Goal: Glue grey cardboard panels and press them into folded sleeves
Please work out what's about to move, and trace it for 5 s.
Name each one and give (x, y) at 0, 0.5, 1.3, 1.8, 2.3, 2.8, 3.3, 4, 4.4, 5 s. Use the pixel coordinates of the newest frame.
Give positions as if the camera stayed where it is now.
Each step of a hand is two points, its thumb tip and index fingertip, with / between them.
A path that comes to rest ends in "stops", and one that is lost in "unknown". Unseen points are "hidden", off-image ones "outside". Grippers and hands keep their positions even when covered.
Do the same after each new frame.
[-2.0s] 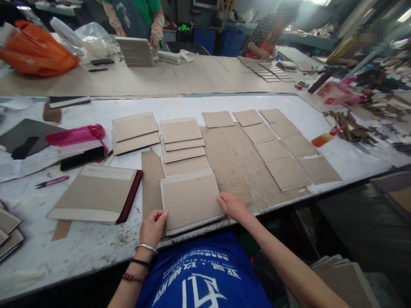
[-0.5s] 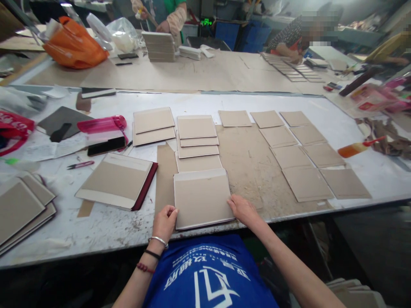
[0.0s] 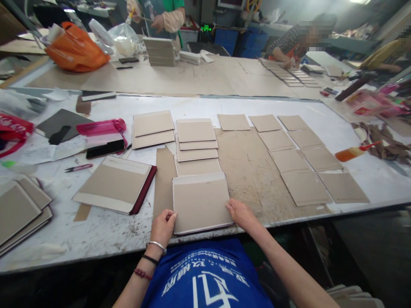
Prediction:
left hand: (176, 214)/(176, 219) (175, 214)/(175, 219) (177, 214)/(175, 219) (177, 214)/(175, 219) (175, 214)/(176, 219) (175, 215)/(175, 219) (176, 216)/(174, 212) (178, 218)/(181, 202) (189, 229)/(182, 202) (189, 228)/(182, 203)

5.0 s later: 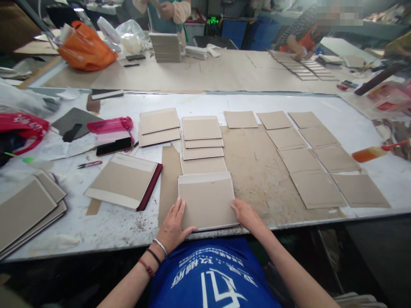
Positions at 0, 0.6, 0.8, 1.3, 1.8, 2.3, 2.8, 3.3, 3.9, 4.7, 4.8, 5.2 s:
left hand: (193, 227)/(186, 202) (182, 233)/(179, 214) (181, 231)/(180, 214) (179, 231)/(179, 213) (183, 229)/(179, 214) stops
right hand: (234, 206)/(233, 209) (234, 206)/(233, 209) (233, 205)/(233, 208) (233, 205)/(233, 208) (234, 205)/(236, 208) (207, 184)/(208, 184) (204, 179)/(209, 181) (204, 179)/(208, 179) stops

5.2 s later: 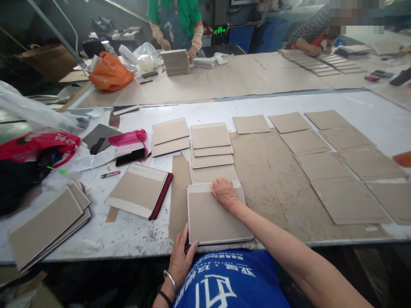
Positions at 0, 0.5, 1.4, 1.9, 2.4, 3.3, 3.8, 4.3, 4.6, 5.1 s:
left hand: (193, 241)/(187, 224) (193, 241)/(188, 224) (208, 220)/(205, 203) (208, 221)/(205, 204) (208, 220)/(205, 204) (171, 212)/(173, 203) (186, 218)/(185, 206) (204, 243)/(192, 219) stops
right hand: (213, 187)/(215, 187) (213, 186)/(215, 187) (213, 186)/(214, 187) (244, 194)/(239, 189) (239, 186)/(239, 186) (249, 210)/(248, 203) (245, 206)/(244, 197) (248, 204)/(244, 199) (244, 206)/(241, 198) (243, 207)/(241, 198)

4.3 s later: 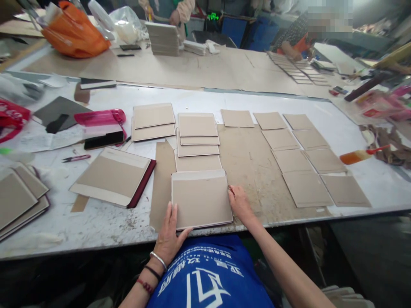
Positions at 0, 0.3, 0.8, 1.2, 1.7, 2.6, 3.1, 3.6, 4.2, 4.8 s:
right hand: (230, 190)/(227, 187) (227, 192)/(224, 186) (226, 193)/(225, 185) (226, 194)/(224, 184) (227, 194)/(224, 184) (227, 195)/(223, 184) (235, 191)/(231, 184) (236, 193)/(231, 189) (220, 192)/(223, 181) (203, 197)/(204, 181)

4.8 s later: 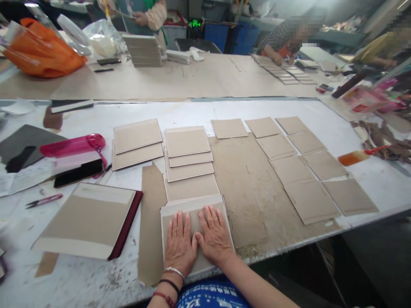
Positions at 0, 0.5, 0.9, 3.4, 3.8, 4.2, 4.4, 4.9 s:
folded sleeve with grey cardboard panel: (196, 234) (196, 234) (195, 236) (241, 157) stops
grey cardboard panel: (229, 128) (229, 128) (229, 128) (232, 127) (232, 125) (237, 146) (225, 183) (212, 210)
left hand: (193, 234)/(189, 215) (170, 245)/(159, 235) (175, 252)/(168, 237) unknown
right hand: (199, 233)/(200, 212) (221, 227)/(223, 213) (222, 225)/(224, 211) (240, 130)/(247, 129) (244, 125)/(246, 126) (257, 148)/(260, 150) (252, 186)/(254, 186) (233, 237)/(233, 235)

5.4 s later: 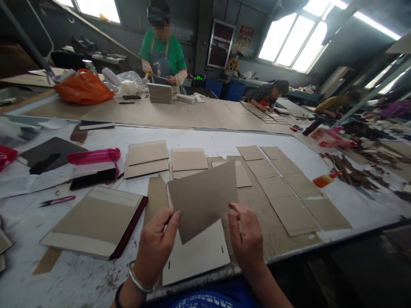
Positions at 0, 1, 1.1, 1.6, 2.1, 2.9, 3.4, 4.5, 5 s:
grey cardboard panel: (204, 199) (194, 243) (195, 242) (195, 242) (195, 241) (193, 234) (193, 243) (195, 221) (194, 226)
left hand: (181, 216)/(179, 225) (166, 244)/(163, 256) (166, 245)/(163, 257) (166, 246)/(165, 255) (165, 246)/(166, 253) unknown
right hand: (230, 216)/(228, 203) (222, 236)/(227, 241) (222, 237)/(226, 242) (221, 238)/(226, 243) (221, 239)/(226, 243) (222, 242)/(222, 239) (221, 240)/(222, 241) (223, 245)/(218, 237) (223, 244)/(221, 237)

